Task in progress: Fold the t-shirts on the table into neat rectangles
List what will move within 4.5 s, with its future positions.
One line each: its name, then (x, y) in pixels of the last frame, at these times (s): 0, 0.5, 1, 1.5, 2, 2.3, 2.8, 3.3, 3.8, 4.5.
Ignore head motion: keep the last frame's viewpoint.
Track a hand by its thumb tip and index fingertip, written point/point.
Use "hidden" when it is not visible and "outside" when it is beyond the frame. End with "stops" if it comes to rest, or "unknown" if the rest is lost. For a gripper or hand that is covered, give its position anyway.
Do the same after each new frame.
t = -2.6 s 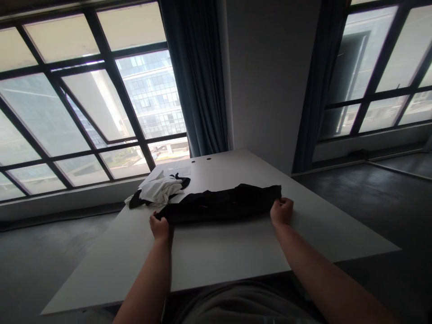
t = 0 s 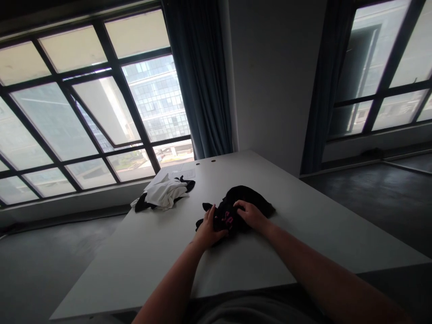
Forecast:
black t-shirt with red print: (233, 211) (214, 203) (188, 196) (170, 192) stops
left hand: (226, 232)/(216, 206) (209, 205)/(203, 193) unknown
right hand: (237, 210)/(233, 209) (242, 198)/(239, 198) (252, 209)/(251, 211) (252, 213)/(250, 215) (237, 224)/(233, 216) (232, 231)/(226, 222) (236, 235)/(229, 227) stops

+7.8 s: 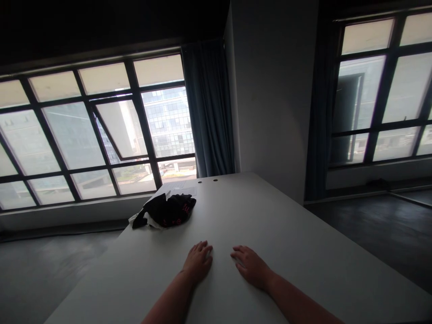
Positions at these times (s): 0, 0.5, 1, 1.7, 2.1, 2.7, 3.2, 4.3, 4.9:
right hand: (239, 267)/(231, 257) (240, 268)/(231, 258) (239, 267)/(231, 258) (240, 268)/(231, 258) (240, 268)/(231, 258) (240, 268)/(231, 258) (240, 268)/(231, 258) (239, 268)/(231, 258) (234, 255)/(230, 242)

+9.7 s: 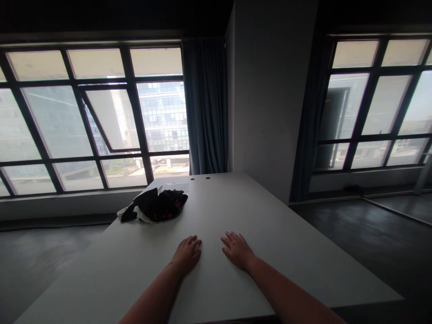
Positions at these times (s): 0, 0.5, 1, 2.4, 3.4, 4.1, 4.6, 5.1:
left hand: (198, 252)/(200, 241) (198, 252)/(201, 241) (197, 252)/(200, 241) (198, 252)/(201, 241) (198, 252)/(201, 241) (167, 212)/(164, 207) (163, 218)/(158, 210) (167, 208)/(166, 199)

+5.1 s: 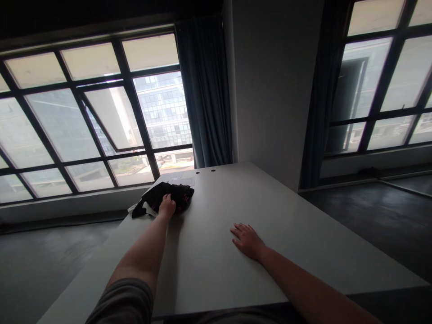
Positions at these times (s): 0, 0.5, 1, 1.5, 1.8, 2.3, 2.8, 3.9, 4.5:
black t-shirt with red print: (169, 195) (183, 202) (191, 204) (192, 206) (193, 206) (198, 209) (214, 221) (222, 227) (224, 229)
left hand: (174, 202)/(173, 194) (202, 218)/(204, 209) (191, 222)/(185, 213) (199, 226)/(200, 226) (196, 226)/(194, 215) (201, 229)/(204, 225) (218, 241)/(221, 240) (197, 232)/(195, 236) (189, 225)/(189, 225)
right hand: (234, 240)/(231, 230) (234, 240)/(230, 230) (234, 240)/(231, 230) (234, 240)/(231, 231) (235, 240)/(231, 231) (235, 235)/(231, 228) (232, 234)/(232, 219) (251, 219)/(251, 220) (274, 214)/(271, 217)

